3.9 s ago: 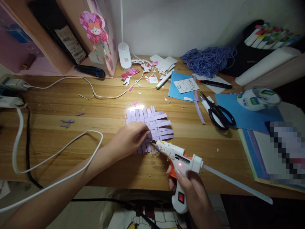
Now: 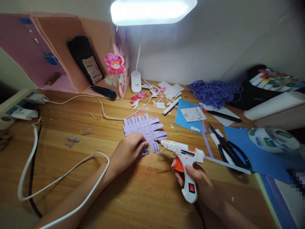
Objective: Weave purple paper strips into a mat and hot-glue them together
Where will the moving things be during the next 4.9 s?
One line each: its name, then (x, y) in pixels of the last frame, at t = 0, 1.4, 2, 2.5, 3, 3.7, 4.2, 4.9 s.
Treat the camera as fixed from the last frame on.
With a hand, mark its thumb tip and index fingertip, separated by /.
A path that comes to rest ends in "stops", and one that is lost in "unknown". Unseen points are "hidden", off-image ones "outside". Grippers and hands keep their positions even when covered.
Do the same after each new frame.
white and orange hot glue gun: (186, 158) (189, 160) (210, 167) (206, 167) (203, 169) (157, 155) (154, 153) (170, 158)
left hand: (147, 143)/(147, 146) (154, 140)/(153, 142) (158, 155)/(157, 154) (141, 156)/(139, 142) (135, 158)/(138, 142) (132, 138)/(130, 142) (132, 139)/(130, 143) (133, 152)/(132, 154)
right hand: (184, 164)/(172, 166) (184, 165)/(178, 174) (202, 170)/(190, 168) (199, 171)/(185, 170) (194, 173)/(183, 175) (149, 159)/(152, 172) (148, 157)/(153, 172) (164, 161)/(157, 167)

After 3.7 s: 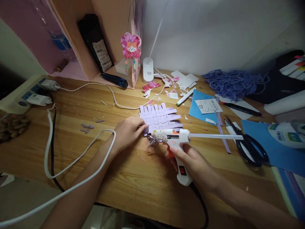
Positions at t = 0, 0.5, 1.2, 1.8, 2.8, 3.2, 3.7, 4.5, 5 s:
white and orange hot glue gun: (175, 142) (171, 141) (189, 146) (202, 147) (294, 155) (299, 157) (262, 149) (266, 147) (251, 142)
woven purple paper mat: (159, 121) (158, 121) (158, 122) (157, 123) (164, 104) (166, 151) (164, 150) (146, 141) (150, 136)
left hand: (146, 126)/(144, 130) (146, 127)/(144, 131) (148, 140)/(146, 142) (148, 135)/(142, 125) (139, 112)/(140, 109) (139, 152)/(151, 154) (152, 149)/(146, 127) (165, 123)/(171, 129) (176, 152)/(169, 143)
right hand: (168, 146)/(169, 159) (166, 145)/(170, 159) (184, 148)/(174, 155) (197, 151)/(185, 153) (290, 150)/(256, 147) (301, 151)/(267, 149) (255, 147)/(233, 147) (263, 145)/(237, 144) (242, 142)/(224, 142)

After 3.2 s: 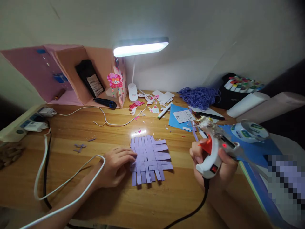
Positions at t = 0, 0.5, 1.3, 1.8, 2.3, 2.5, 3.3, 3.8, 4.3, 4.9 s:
white and orange hot glue gun: (218, 147) (204, 145) (205, 144) (200, 141) (183, 159) (180, 160) (182, 157) (193, 150) (191, 149) (190, 151)
woven purple paper mat: (150, 159) (150, 159) (133, 153) (137, 148) stops
left hand: (127, 164)/(137, 164) (140, 160)/(134, 141) (147, 135)/(152, 140) (159, 159)/(153, 152) (148, 143)/(149, 148) (148, 144)/(149, 147) (150, 147)/(151, 151) (158, 158)/(157, 160) (155, 165)/(152, 151) (158, 168)/(155, 159)
right hand: (219, 143)/(204, 145) (202, 145)/(189, 147) (204, 143)/(191, 144) (195, 142)/(185, 145) (178, 162)/(176, 173) (175, 162)/(174, 174) (178, 159)/(175, 170) (188, 152)/(182, 159) (186, 151)/(182, 163) (185, 152)/(180, 160)

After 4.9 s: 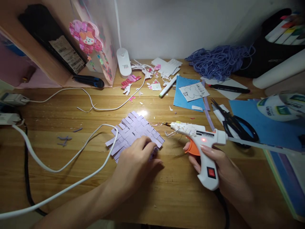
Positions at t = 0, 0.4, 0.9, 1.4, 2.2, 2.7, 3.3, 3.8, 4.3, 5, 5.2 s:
white and orange hot glue gun: (203, 141) (204, 144) (200, 148) (180, 155) (185, 155) (194, 151) (194, 150) (177, 163) (174, 162) (185, 158) (186, 155)
left hand: (159, 160)/(155, 150) (152, 154)/(151, 147) (146, 145)/(150, 140) (142, 139)/(145, 138) (148, 149)/(148, 155) (146, 157)/(148, 157) (149, 161)/(143, 158) (134, 143)/(134, 149) (134, 143)/(133, 150) (140, 153)/(138, 160) (143, 168)/(139, 172)
right hand: (197, 143)/(188, 152) (197, 148)/(184, 150) (192, 154)/(183, 160) (173, 159)/(172, 172) (178, 158)/(176, 171) (187, 156)/(180, 161) (187, 154)/(179, 160) (170, 169)/(169, 177) (167, 168)/(171, 182) (178, 163)/(174, 172) (180, 160)/(175, 172)

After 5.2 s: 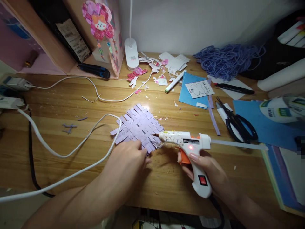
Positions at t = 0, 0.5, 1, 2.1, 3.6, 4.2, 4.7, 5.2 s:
white and orange hot glue gun: (191, 146) (192, 145) (195, 146) (194, 144) (275, 167) (232, 166) (42, 133) (9, 134)
woven purple paper mat: (138, 129) (138, 130) (138, 131) (137, 130) (142, 126) (156, 167) (140, 184) (140, 184)
left hand: (147, 157)/(143, 161) (144, 176)/(150, 157) (145, 163)/(143, 158) (142, 168)/(148, 160) (115, 123)/(122, 122) (135, 130)/(134, 125) outside (66, 149)/(52, 135)
right hand: (185, 151)/(179, 162) (186, 149)/(184, 161) (188, 149)/(181, 160) (188, 148)/(182, 156) (267, 163)/(226, 168) (219, 159)/(193, 160) (62, 124)/(46, 136) (44, 145)/(55, 152)

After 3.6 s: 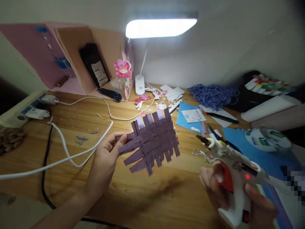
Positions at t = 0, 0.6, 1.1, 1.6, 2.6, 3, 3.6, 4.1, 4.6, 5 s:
white and orange hot glue gun: (240, 178) (213, 177) (80, 140) (55, 139) (77, 130) (81, 126) stops
woven purple paper mat: (152, 141) (158, 176) (147, 187) (147, 187) (147, 187) (147, 187) (155, 178) (156, 177) (166, 157) (168, 162)
left hand: (129, 138)/(132, 138) (141, 146)/(140, 142) outside (82, 157)/(73, 144) (64, 156)/(66, 151) (60, 164)/(65, 158) (144, 144)/(145, 141) (154, 155)/(150, 144) (155, 143)/(150, 134) (158, 141)/(153, 144)
right hand: (240, 178)/(214, 183) (207, 173)/(189, 175) (88, 135)/(77, 143) (73, 150)/(80, 157) (86, 157)/(88, 144) (85, 149)/(82, 150) (172, 89)/(172, 87) (181, 135)/(178, 138) (179, 154)/(174, 148) (181, 155)/(178, 154)

